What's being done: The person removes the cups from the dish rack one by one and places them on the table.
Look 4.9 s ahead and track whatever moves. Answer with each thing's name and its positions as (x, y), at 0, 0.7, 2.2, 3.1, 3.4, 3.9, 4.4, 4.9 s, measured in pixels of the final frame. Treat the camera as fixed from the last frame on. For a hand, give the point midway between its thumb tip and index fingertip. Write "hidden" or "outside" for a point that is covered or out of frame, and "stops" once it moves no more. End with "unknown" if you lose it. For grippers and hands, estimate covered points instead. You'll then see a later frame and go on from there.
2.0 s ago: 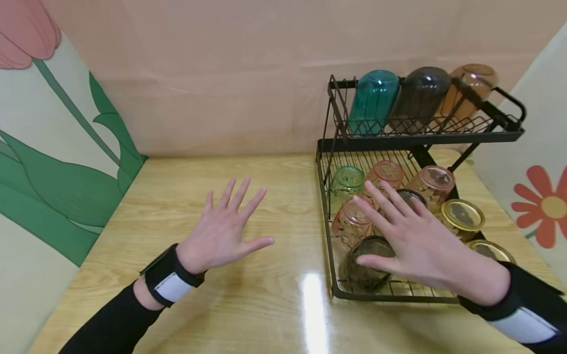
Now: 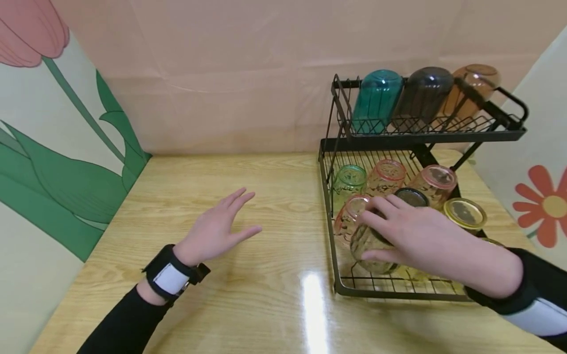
smoky gray glass cup: (374, 246) (346, 215) (284, 212) (204, 183) (200, 178) stops
left hand: (271, 210) (268, 185) (288, 196) (229, 173) (221, 165) (220, 167) (220, 171) (229, 164)
right hand: (373, 241) (346, 209) (305, 204) (351, 214) (360, 214) (362, 211) (374, 215) (410, 234)

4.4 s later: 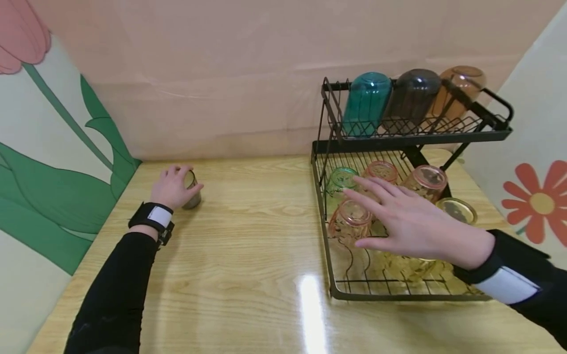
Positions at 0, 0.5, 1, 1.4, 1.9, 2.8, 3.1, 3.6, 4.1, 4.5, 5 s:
yellow glass cup: (406, 264) (406, 264) (406, 264) (403, 253) (404, 254) (407, 241) (394, 238) (355, 231) (308, 225) (291, 232) (290, 231)
left hand: (211, 176) (220, 169) (245, 178) (253, 182) (254, 185) (250, 188) (251, 188) (259, 185) (276, 199) (294, 204) (295, 208)
right hand: (366, 217) (402, 235) (405, 250) (404, 249) (405, 248) (404, 235) (393, 234) (358, 224) (315, 215) (299, 226) (294, 230)

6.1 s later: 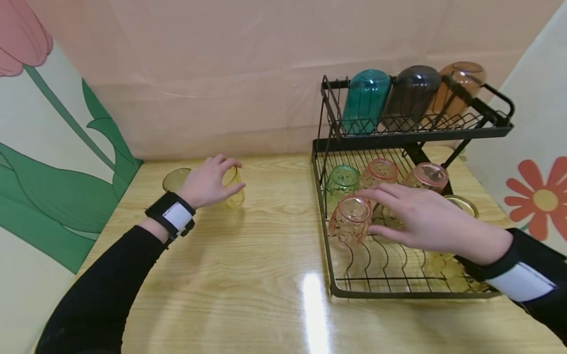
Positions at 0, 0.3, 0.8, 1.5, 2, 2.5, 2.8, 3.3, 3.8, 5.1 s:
yellow glass cup: (231, 187) (226, 172) (224, 178) (221, 182) (213, 180) stops
yellow glass cup: (452, 269) (452, 269) (452, 269) (452, 269) (452, 269) (452, 269) (452, 269) (460, 260) (459, 261) (451, 246)
left hand: (257, 176) (254, 163) (251, 170) (248, 173) (256, 169) (264, 189) (263, 195) (260, 197) stops
right hand: (377, 214) (385, 217) (387, 226) (386, 233) (394, 227) (462, 239) (470, 246) (461, 255) (460, 255) (467, 240)

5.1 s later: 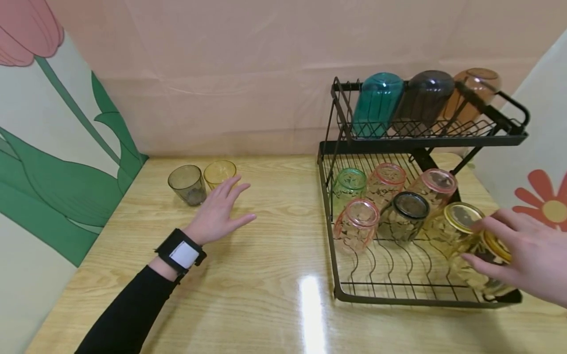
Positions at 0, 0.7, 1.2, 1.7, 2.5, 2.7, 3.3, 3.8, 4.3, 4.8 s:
yellow glass cup: (481, 259) (409, 252) (344, 242) (305, 235) (285, 239) (284, 234) (271, 202) (259, 178) stops
left hand: (266, 200) (275, 206) (290, 198) (279, 197) (300, 217) (298, 212) (290, 186) (290, 170) stops
right hand: (477, 249) (399, 242) (341, 233) (301, 228) (285, 234) (290, 232) (359, 240) (389, 240) (393, 239) (397, 241)

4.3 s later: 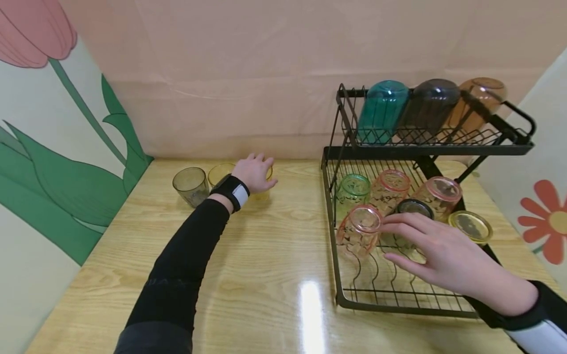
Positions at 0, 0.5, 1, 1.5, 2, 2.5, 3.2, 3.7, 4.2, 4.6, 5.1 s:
pink glass cup: (359, 231) (359, 231) (359, 231) (359, 231) (359, 231) (355, 229) (356, 228) (361, 218) (354, 215) (320, 213) (300, 211)
left hand: (290, 171) (290, 174) (303, 178) (299, 200) (294, 211) (291, 213) (287, 210) (290, 211) (295, 203) (285, 179) (298, 188)
right hand: (397, 245) (401, 248) (390, 243) (367, 231) (358, 230) (357, 231) (360, 227) (366, 218) (360, 213) (325, 213) (304, 214)

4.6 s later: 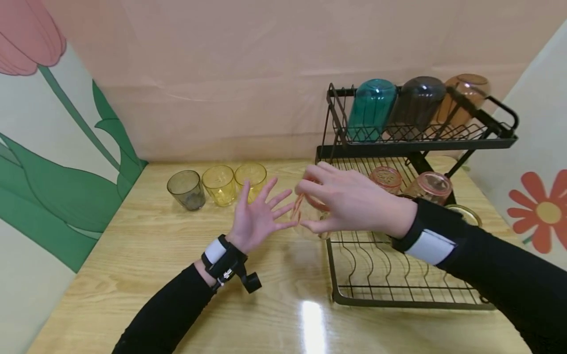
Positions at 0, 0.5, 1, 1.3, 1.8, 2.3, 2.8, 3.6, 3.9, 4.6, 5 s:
pink glass cup: (312, 211) (292, 210) (285, 215) (285, 218) (287, 210) (290, 190) (289, 177) (285, 181) stops
left hand: (278, 179) (290, 188) (302, 196) (301, 197) (304, 189) (319, 190) (320, 172) (317, 176) (318, 178) (288, 204) (282, 205)
right hand: (317, 211) (295, 212) (291, 214) (292, 215) (332, 224) (364, 228) (368, 223) (368, 229) (375, 223) (392, 211) (390, 214)

